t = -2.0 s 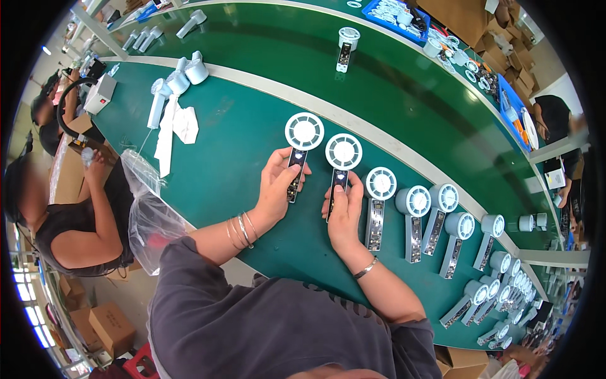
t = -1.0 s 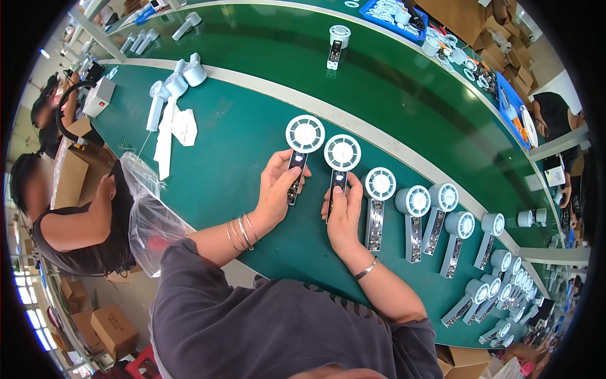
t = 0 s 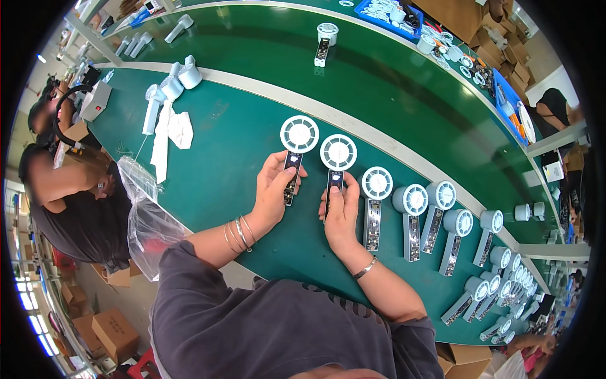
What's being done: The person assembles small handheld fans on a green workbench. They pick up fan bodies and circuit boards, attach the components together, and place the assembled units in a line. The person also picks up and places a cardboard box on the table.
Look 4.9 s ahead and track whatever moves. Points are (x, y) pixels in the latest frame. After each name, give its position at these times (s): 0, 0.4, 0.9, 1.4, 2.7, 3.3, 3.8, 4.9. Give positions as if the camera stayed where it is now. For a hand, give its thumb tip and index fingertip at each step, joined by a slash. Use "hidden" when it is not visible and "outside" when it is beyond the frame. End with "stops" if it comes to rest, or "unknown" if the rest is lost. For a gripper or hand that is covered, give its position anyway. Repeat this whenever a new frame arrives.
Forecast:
light blue handheld fan: (294, 154) (294, 154) (293, 154) (291, 149) (249, 124) stops
light blue handheld fan: (335, 173) (334, 174) (334, 172) (334, 171) (294, 123) stops
light blue handheld fan: (373, 203) (373, 203) (373, 203) (373, 203) (380, 195) (347, 156) (347, 159) (346, 161)
light blue handheld fan: (411, 218) (411, 218) (411, 218) (411, 218) (404, 214) (391, 173) (386, 178) (387, 179)
left hand: (292, 168)/(295, 156) (292, 167)/(294, 155) (293, 168)/(294, 153) (298, 166)/(293, 152) (375, 206)/(360, 193) (339, 165)/(341, 160) (340, 169)/(341, 160) (338, 172)/(340, 162)

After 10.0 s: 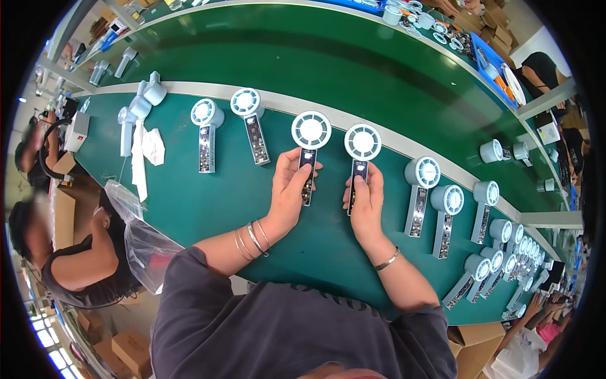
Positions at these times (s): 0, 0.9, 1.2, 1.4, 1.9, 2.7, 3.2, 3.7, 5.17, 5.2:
light blue handheld fan: (309, 152) (142, 164) (49, 197) (43, 194) (202, 156) (314, 151) stops
left hand: (307, 166)/(307, 151) (162, 164)/(154, 161) (53, 188)/(55, 187) (45, 185)/(48, 184) (211, 171)/(202, 153) (322, 169)/(314, 155) stops
right hand: (359, 177)/(360, 163) (370, 171)/(368, 160) (370, 170)/(369, 158) (367, 171)/(366, 159) (353, 176)/(357, 160) (358, 176)/(364, 162) (358, 178)/(362, 164) unknown

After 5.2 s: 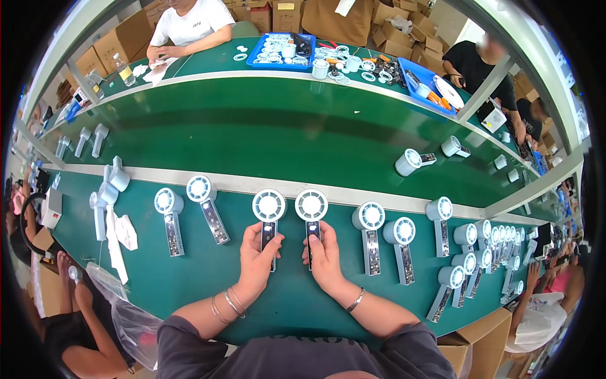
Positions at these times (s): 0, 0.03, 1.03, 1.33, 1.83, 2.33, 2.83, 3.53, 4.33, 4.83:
light blue handheld fan: (269, 225) (269, 225) (193, 224) (134, 222) (149, 222) stops
light blue handheld fan: (312, 225) (312, 225) (305, 220) (269, 204) (266, 208) (264, 205) (253, 210) (248, 213) stops
light blue handheld fan: (369, 234) (369, 234) (369, 234) (369, 234) (369, 234) (369, 234) (369, 234) (369, 234) (360, 225) (311, 203)
light blue handheld fan: (401, 247) (401, 247) (401, 247) (401, 247) (401, 247) (401, 247) (401, 247) (400, 246) (407, 241) (365, 208)
right hand: (312, 237)/(313, 222) (312, 237)/(313, 222) (303, 232)/(310, 221) (269, 215)/(278, 210) (299, 239)/(309, 218) (408, 255)/(419, 243) (396, 257)/(407, 248) (396, 256)/(404, 251) (408, 248)/(403, 242) (367, 219)/(366, 209)

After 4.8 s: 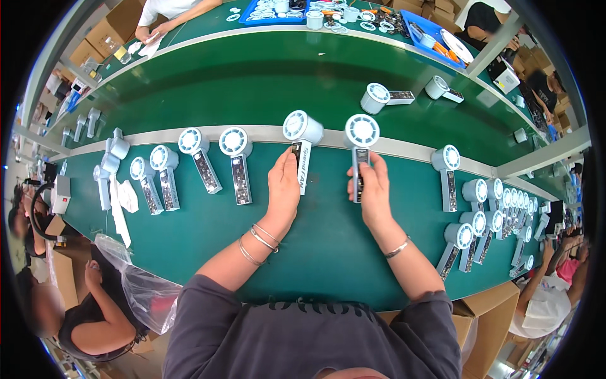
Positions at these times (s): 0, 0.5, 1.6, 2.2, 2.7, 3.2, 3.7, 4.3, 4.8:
light blue handheld fan: (301, 146) (317, 155) (299, 152) (296, 153) (295, 154) stops
light blue handheld fan: (361, 152) (357, 156) (353, 156) stops
left hand: (295, 156)/(302, 152) (308, 165)/(315, 156) (299, 168)/(291, 152) (297, 168)/(289, 153) stops
right hand: (364, 164)/(364, 154) (357, 167)/(359, 156) (355, 170)/(357, 157) stops

